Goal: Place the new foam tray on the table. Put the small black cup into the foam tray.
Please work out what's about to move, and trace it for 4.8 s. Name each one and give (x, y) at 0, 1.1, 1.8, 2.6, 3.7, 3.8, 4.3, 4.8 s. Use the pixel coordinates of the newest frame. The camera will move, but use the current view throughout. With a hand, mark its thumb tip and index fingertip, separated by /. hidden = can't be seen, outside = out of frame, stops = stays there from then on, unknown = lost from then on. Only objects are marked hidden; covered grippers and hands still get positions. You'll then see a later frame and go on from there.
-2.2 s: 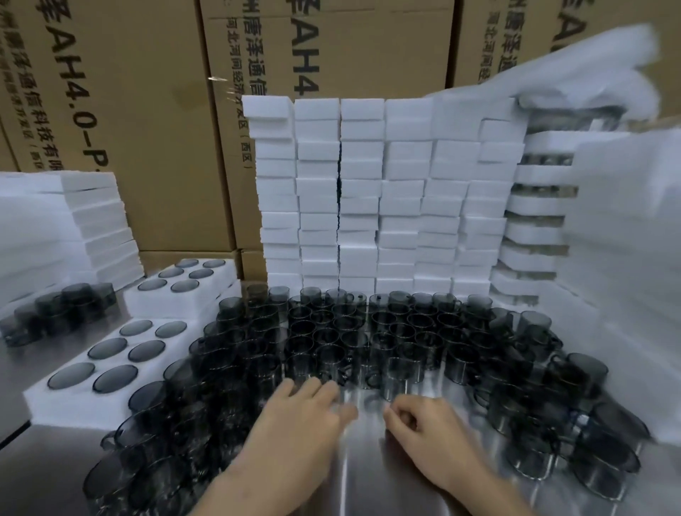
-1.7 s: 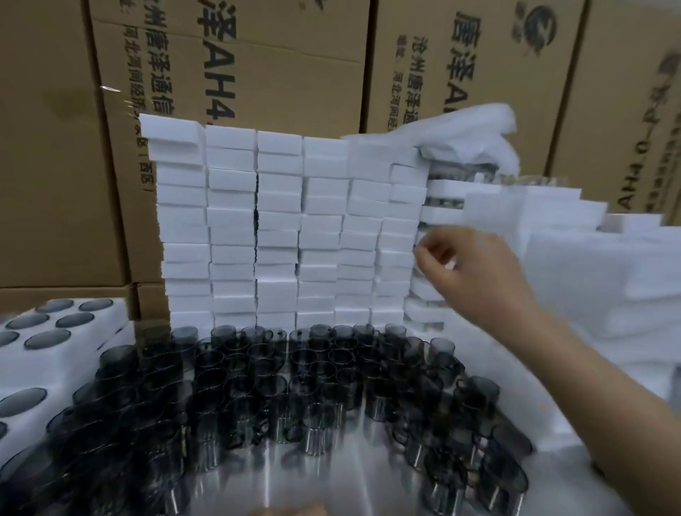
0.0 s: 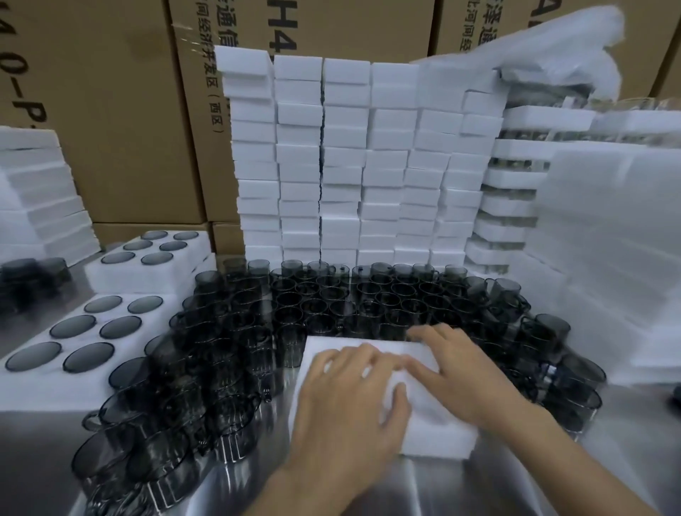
small black glass cup: hidden (382, 335) (378, 369) (398, 373) (381, 350) (376, 344) (379, 343) (379, 361)

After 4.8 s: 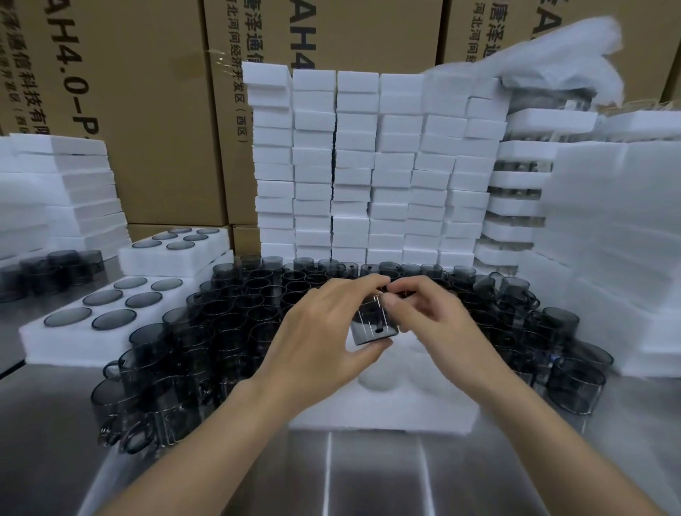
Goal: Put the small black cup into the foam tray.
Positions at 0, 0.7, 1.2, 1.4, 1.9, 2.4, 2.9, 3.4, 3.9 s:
small black glass cup: (372, 318) (395, 316) (437, 313) (426, 318) (418, 334) (424, 362) (422, 358) (422, 362) hidden
left hand: (386, 339)/(381, 278) (389, 343)/(380, 278) (371, 349)/(370, 316) (371, 349)/(367, 346) (353, 338)/(362, 341) (350, 337)/(359, 342) (351, 337)/(358, 341) (352, 338)/(359, 341) (347, 347)/(357, 349)
right hand: (383, 299)/(385, 291) (387, 299)/(388, 278) (444, 287)/(422, 282) (437, 294)/(413, 287) (398, 313)/(404, 313) (393, 348)/(407, 335) (390, 343)/(397, 329) (391, 353)/(408, 340) (352, 357)/(349, 324)

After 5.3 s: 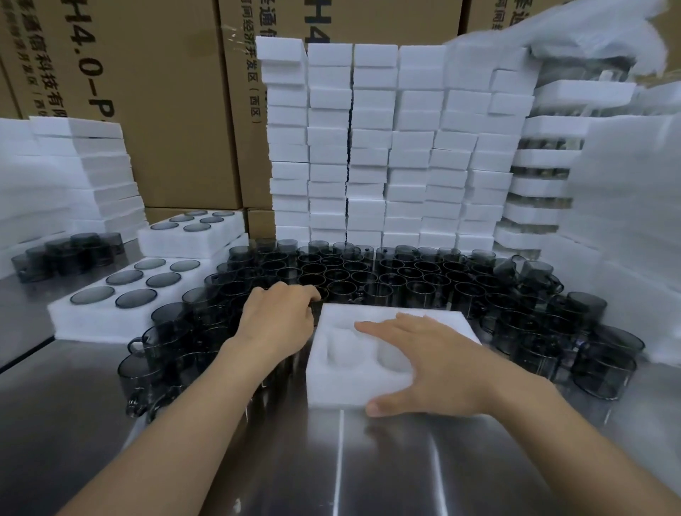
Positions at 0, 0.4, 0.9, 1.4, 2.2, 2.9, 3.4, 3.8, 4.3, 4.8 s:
white foam tray: (392, 356) (393, 351) (388, 349) (389, 342) stops
small black glass cup: hidden (310, 293) (327, 267) (371, 260) (391, 270) (382, 275) (386, 269) (395, 273) (388, 280) (395, 284)
left hand: (304, 301)/(317, 288) (305, 304)/(317, 306) (316, 263)/(325, 256) (351, 261)/(360, 253) (383, 291)/(377, 245) (376, 293)/(373, 250) (380, 295)/(369, 246) (398, 302)/(389, 247) (398, 308)/(386, 261) (389, 308)/(383, 262)
right hand: (367, 414)/(357, 315) (367, 409)/(358, 312) (363, 404)/(354, 311) (396, 290)/(406, 266) (412, 291)/(408, 290) (408, 294)/(405, 283) (415, 283)/(407, 282) (418, 277)/(418, 318) (420, 273)/(413, 306) (416, 309)/(408, 258)

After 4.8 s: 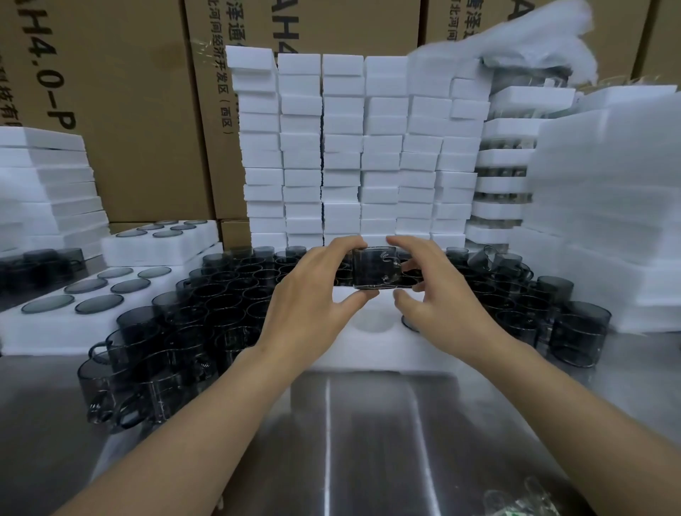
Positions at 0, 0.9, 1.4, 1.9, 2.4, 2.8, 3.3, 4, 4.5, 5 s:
small black glass cup: (376, 267) (373, 259) (371, 266) (370, 266) (410, 286) (408, 289) (409, 291) (409, 292) (407, 299) (406, 298)
left hand: (371, 290)/(363, 244) (371, 282)/(353, 237) (372, 290)/(365, 244) (374, 292)/(356, 242) (371, 307)/(365, 312) (370, 307)/(365, 312) (370, 307)/(365, 311) (370, 306)/(366, 311) (371, 306)/(366, 308) (298, 273)/(310, 278)
right hand: (398, 292)/(387, 241) (380, 293)/(384, 238) (376, 290)/(375, 241) (401, 255)/(397, 272) (424, 272)/(429, 283) (425, 291)/(440, 305) (419, 271)/(412, 273) (409, 278)/(414, 277) (403, 295)/(415, 296) (406, 292)/(417, 287)

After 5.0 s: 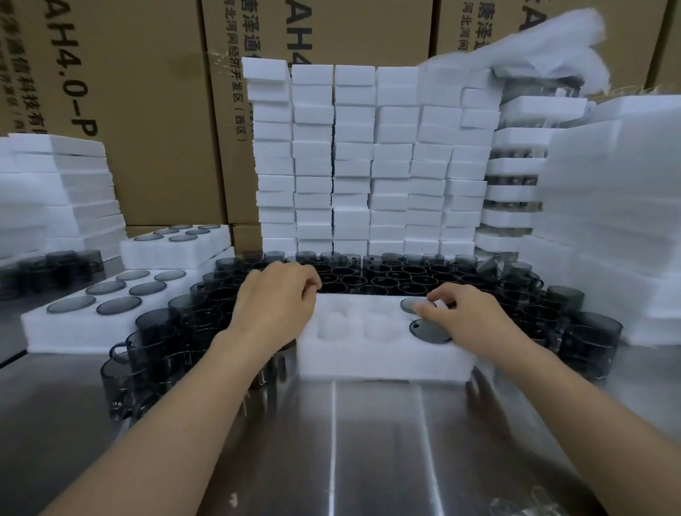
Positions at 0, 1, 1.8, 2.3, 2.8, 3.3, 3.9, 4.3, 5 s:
small black glass cup: hidden (282, 315) (368, 264) (381, 263) (402, 248) (381, 265) (369, 258) (395, 251) (387, 264)
left hand: (309, 280)/(320, 284) (290, 313)/(295, 301) (355, 257)/(371, 248) (361, 255)/(348, 287) (371, 253)/(381, 268) (397, 288)/(378, 242) (384, 280)/(358, 240) (394, 287)/(373, 227) (372, 287)/(370, 239)
right hand: (414, 300)/(426, 294) (416, 300)/(424, 296) (367, 292)/(381, 245) (375, 291)/(395, 240) (384, 271)/(420, 242) (390, 294)/(396, 237) (406, 261)/(399, 255) (424, 247)/(402, 266) (379, 274)/(400, 244)

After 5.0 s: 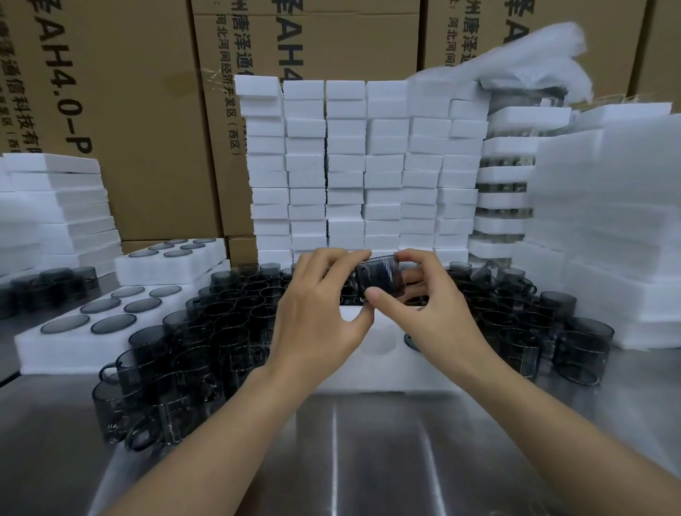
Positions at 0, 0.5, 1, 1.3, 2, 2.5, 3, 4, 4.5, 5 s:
white foam tray: (380, 350) (380, 350) (380, 350) (380, 350) (389, 363) stops
small black glass cup: (380, 277) (374, 281) (369, 297) (362, 287) (385, 304) (380, 313) (378, 315) (378, 319) (376, 327) (378, 327)
left hand: (366, 300)/(363, 252) (381, 299)/(362, 251) (385, 311)/(379, 257) (373, 306)/(360, 256) (338, 333)/(314, 341) (357, 327)/(371, 297) (353, 326)/(367, 279) (346, 322)/(370, 308) (344, 329)/(368, 329) (316, 305)/(338, 306)
right hand: (372, 287)/(392, 256) (403, 282)/(390, 261) (380, 285)/(377, 270) (391, 278)/(387, 288) (399, 290)/(416, 305) (390, 300)/(418, 317) (385, 309)/(412, 333) (387, 305)/(394, 317) (379, 327)/(399, 334) (389, 321)/(393, 332)

